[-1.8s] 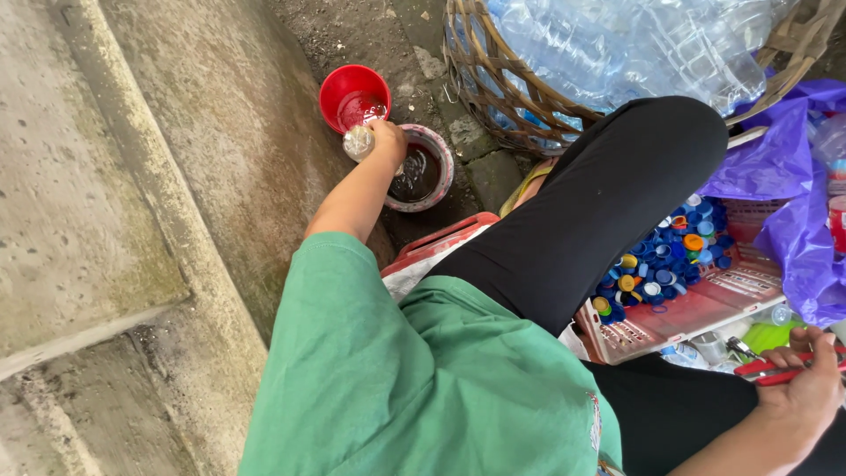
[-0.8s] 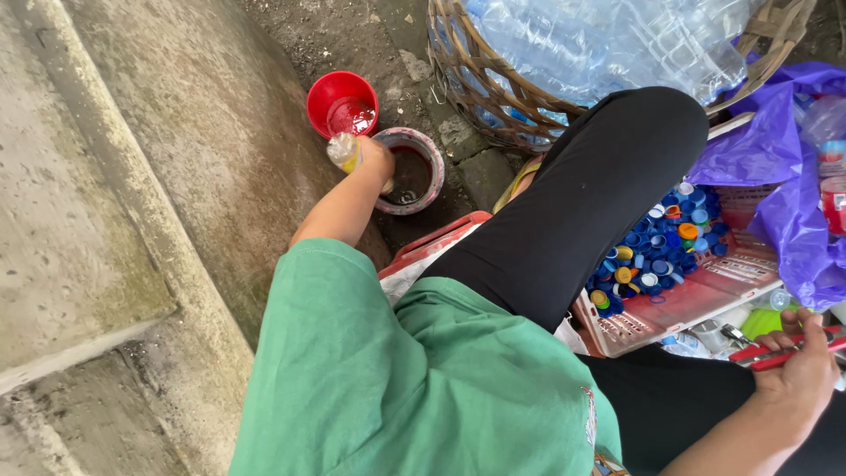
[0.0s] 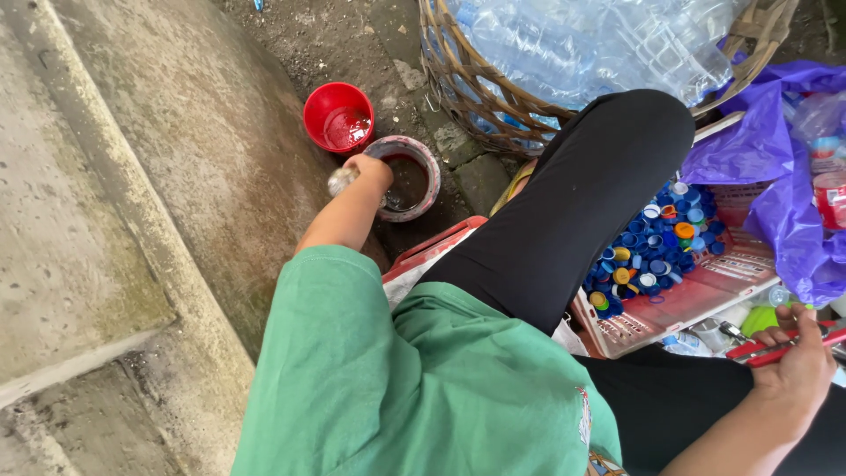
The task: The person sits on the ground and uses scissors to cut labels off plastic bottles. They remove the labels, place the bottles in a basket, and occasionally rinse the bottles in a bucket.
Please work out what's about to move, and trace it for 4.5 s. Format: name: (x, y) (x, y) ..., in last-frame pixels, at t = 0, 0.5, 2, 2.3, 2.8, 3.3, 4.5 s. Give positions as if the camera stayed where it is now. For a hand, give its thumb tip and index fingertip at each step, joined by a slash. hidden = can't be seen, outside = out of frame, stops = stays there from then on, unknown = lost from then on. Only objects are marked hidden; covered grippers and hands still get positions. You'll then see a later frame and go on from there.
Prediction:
small clear plastic bottle: (346, 181) (354, 170) (350, 187) (357, 187) (358, 188) (350, 192) (751, 89)
red utility knife: (780, 345) (777, 345) (782, 345) (784, 345) (783, 343) (782, 340) (758, 369)
left hand: (370, 185)/(366, 181) (378, 165)/(375, 163) (372, 191)/(365, 184) (377, 190)/(375, 184) (381, 183)/(374, 181) (373, 193)/(368, 189) (745, 96)/(770, 66)
right hand: (817, 313)/(802, 308) (811, 313)/(800, 307) (817, 314)/(807, 308) (814, 315)/(809, 310) (807, 316)/(799, 313) (806, 311)/(798, 309) (782, 343)/(777, 339)

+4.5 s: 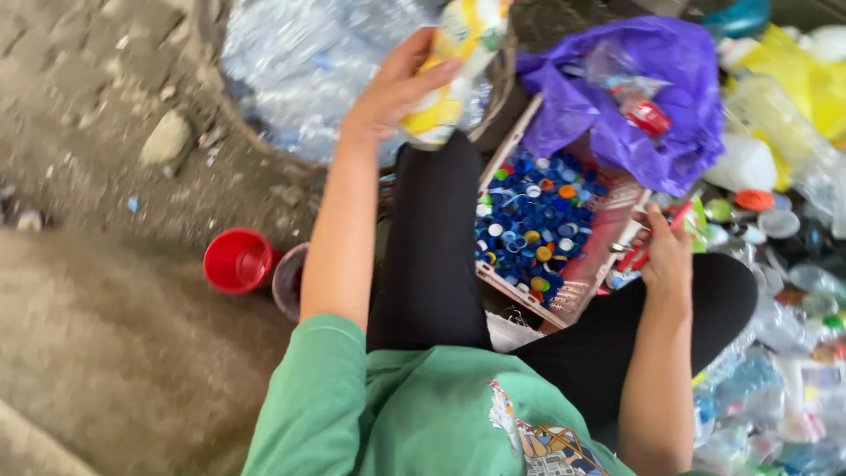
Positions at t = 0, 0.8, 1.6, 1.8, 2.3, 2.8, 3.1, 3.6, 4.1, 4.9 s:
small clear plastic bottle: (456, 66) (600, 212) (574, 202) (575, 205) (561, 198) (565, 187) (565, 175) (555, 153) (545, 142) (552, 147)
red utility knife: (654, 238) (637, 238) (615, 212) (612, 213) (600, 210) (582, 211) (568, 218) (565, 226) (558, 244) (567, 229)
yellow and white bottle label: (456, 66) (598, 214) (573, 204) (573, 207) (557, 203) (564, 191) (564, 179) (555, 156) (546, 144) (552, 148)
left hand: (453, 75)/(458, 45) (611, 193)/(605, 196) (595, 144)/(582, 143) (604, 150)/(588, 151) (597, 165)/(580, 169) (584, 142)/(578, 151) (577, 121)/(573, 134) (555, 96)/(555, 111) (529, 83)/(539, 86) (544, 78)/(555, 104)
right hand: (654, 209)/(652, 208) (617, 211)/(629, 212) (598, 218)/(618, 199) (592, 216)/(610, 199) (588, 220)/(607, 197) (573, 223)/(593, 200) (561, 229)/(580, 205) (557, 238)/(571, 212) (553, 254)/(563, 229) (566, 235)/(578, 205)

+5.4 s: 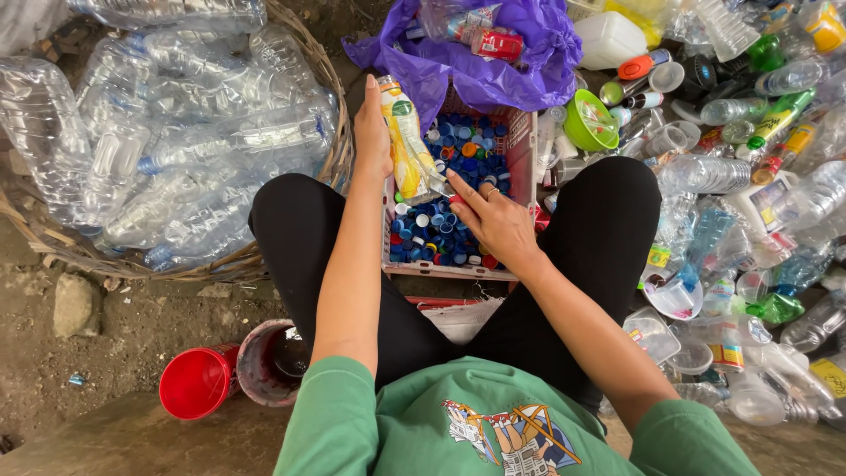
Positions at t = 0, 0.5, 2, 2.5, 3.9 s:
small clear plastic bottle: (407, 141) (418, 145) (444, 174) (452, 180) (458, 179)
red utility knife: (455, 198) (458, 194) (490, 205) (493, 193) (495, 196)
yellow and white bottle label: (407, 144) (418, 147) (439, 180) (449, 187) (455, 173)
left hand: (366, 83)/(397, 92) (375, 91)/(406, 103) (443, 115)/(454, 116) (457, 130)/(463, 131) (451, 123)/(459, 129)
right hand: (455, 203)/(453, 170) (460, 201)/(455, 169) (485, 179)/(480, 142) (481, 180)/(473, 148) (495, 163)/(486, 141)

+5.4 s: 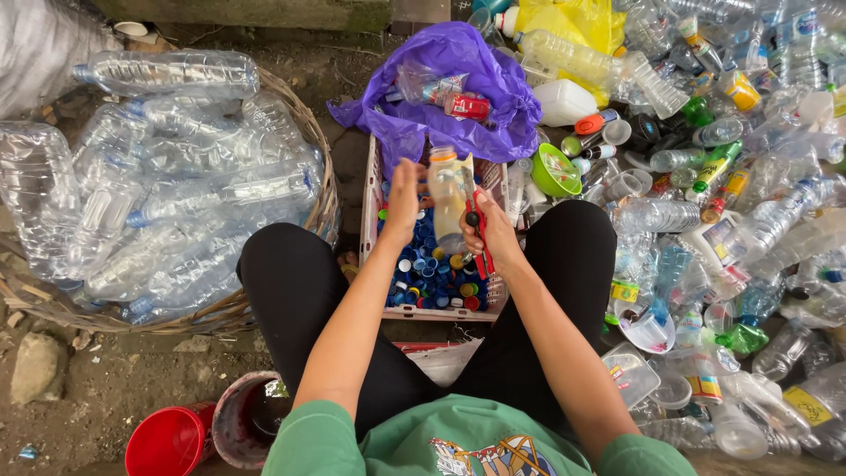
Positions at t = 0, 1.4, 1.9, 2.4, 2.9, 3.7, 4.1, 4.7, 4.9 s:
small clear plastic bottle: (448, 200) (421, 234) (418, 225) (411, 213) (412, 198) (424, 202) (421, 199) (414, 208) (406, 210)
red utility knife: (478, 235) (526, 198) (565, 145) (465, 97) (465, 103) (457, 203) (457, 205) (466, 162) (516, 125)
yellow and white bottle label: (451, 196) (497, 196) (542, 112) (470, 82) (428, 82) stops
left hand: (403, 157)/(422, 165) (438, 181)/(452, 203) (442, 186)/(444, 187) (420, 161)/(419, 164) (424, 150)/(419, 158) (444, 208)/(417, 186) (441, 207)/(414, 188) (434, 193)/(415, 182) (436, 193)/(419, 171)
right hand: (482, 195)/(468, 182) (535, 178)/(531, 162) (567, 101)/(560, 97) (450, 87)/(452, 76) (443, 112)/(462, 123) (451, 210)/(462, 202) (450, 210)/(461, 202) (461, 167)/(471, 150) (513, 126)/(528, 140)

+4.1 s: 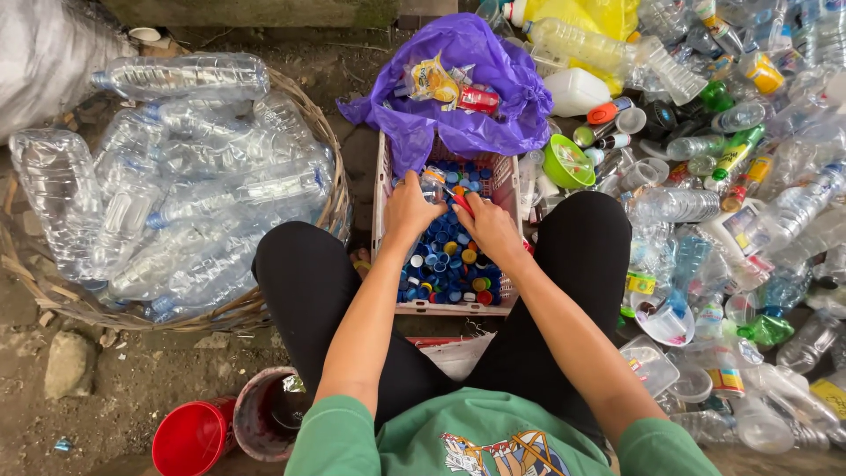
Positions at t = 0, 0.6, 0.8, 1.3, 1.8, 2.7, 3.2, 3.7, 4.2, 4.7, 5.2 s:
small clear plastic bottle: (427, 198) (419, 209) (411, 211) (426, 215) (431, 223) (429, 208) (438, 197) (440, 195) (449, 190) (451, 192) (441, 213)
red utility knife: (463, 204) (471, 161) (521, 121) (494, 155) (488, 177) (496, 169) (471, 182) (470, 183) (492, 171) (475, 177) (498, 153)
left hand: (446, 206)/(419, 188) (439, 193)/(420, 182) (440, 193)/(423, 171) (446, 194)/(433, 176) (455, 203)/(445, 186) (440, 181)/(435, 159) (417, 169)/(417, 161) (439, 173)/(423, 153) (459, 179)/(446, 150) (459, 186)/(453, 157) (452, 177)/(447, 166)
right hand: (456, 209)/(467, 201) (467, 166)/(476, 148) (518, 123)/(533, 135) (466, 171)/(482, 167) (457, 179)/(461, 174) (473, 181)/(477, 173) (432, 203)/(447, 179) (441, 198)/(449, 183) (460, 175)/(469, 162) (465, 178)/(474, 169) (485, 165)/(498, 165)

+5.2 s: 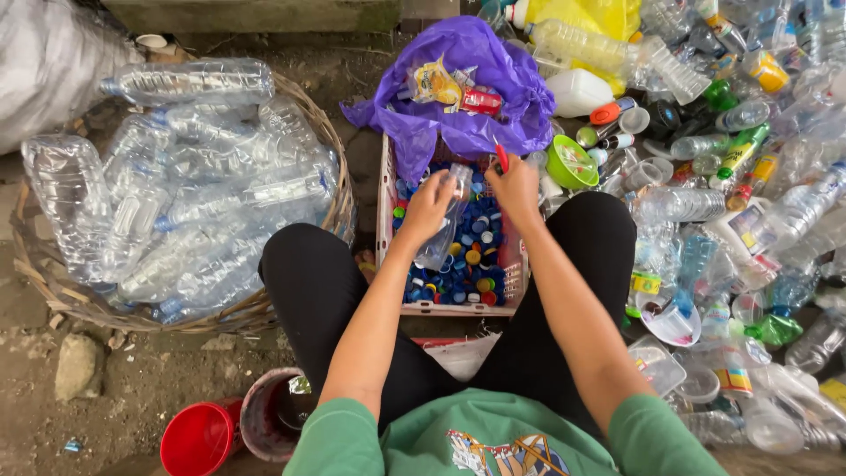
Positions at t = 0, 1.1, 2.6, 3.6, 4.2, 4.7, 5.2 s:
small clear plastic bottle: (444, 218) (431, 207) (439, 169) (463, 175) (466, 210) (466, 219) (460, 227)
red utility knife: (501, 157) (467, 208) (485, 211) (496, 207) (494, 194) (498, 191) (490, 192)
left hand: (455, 182)/(450, 171) (407, 168)/(412, 181) (444, 181)/(437, 200) (454, 195)/(447, 202) (467, 192)/(453, 196) (465, 202)/(456, 207) (470, 205)/(455, 196)
right hand: (488, 170)/(501, 169) (451, 221)/(464, 211) (457, 210)/(466, 213) (469, 197)/(485, 210) (461, 208)/(483, 214) (471, 201)/(481, 208) (469, 212)/(483, 217)

